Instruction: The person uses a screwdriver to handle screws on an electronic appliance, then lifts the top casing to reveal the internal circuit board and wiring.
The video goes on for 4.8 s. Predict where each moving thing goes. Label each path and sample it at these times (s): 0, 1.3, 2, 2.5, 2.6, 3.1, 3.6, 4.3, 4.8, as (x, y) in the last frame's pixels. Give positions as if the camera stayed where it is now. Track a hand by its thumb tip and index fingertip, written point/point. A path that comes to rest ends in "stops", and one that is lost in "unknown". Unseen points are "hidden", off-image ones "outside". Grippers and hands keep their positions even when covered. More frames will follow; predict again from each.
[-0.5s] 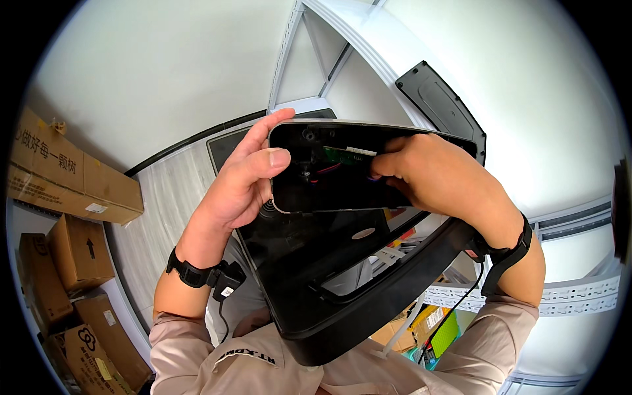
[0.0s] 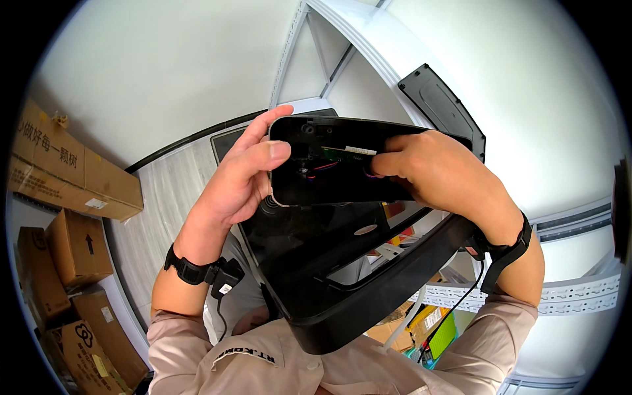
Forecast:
black appliance with beige casing: (351, 217) (356, 220) (347, 194) (345, 197) (347, 199) (350, 185) (338, 174) (350, 185) (374, 183)
left hand: (279, 142)/(291, 115) (279, 149)/(289, 117) (258, 173)/(258, 117) (251, 190)/(251, 125) (254, 188)/(250, 125) (251, 199)/(237, 114) (241, 182)/(227, 108) (233, 218)/(235, 118) (236, 202)/(244, 101)
right hand: (404, 175)/(390, 172) (430, 179)/(431, 177) (495, 209)/(499, 202) (498, 209)/(499, 202) (500, 214)/(501, 208) (470, 231)/(472, 227) (446, 233)/(450, 229) (451, 239)/(472, 225) (444, 223)/(502, 205)

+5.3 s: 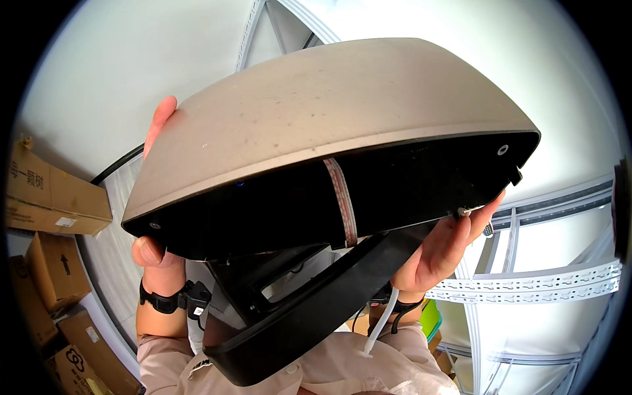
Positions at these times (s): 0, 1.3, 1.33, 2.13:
left hand: (134, 168)/(192, 99) (158, 106)/(176, 102) (158, 106)/(176, 103) (158, 262)/(161, 103)
right hand: (422, 229)/(464, 213) (422, 230)/(454, 209) (422, 230)/(453, 208) (420, 225)/(453, 194)

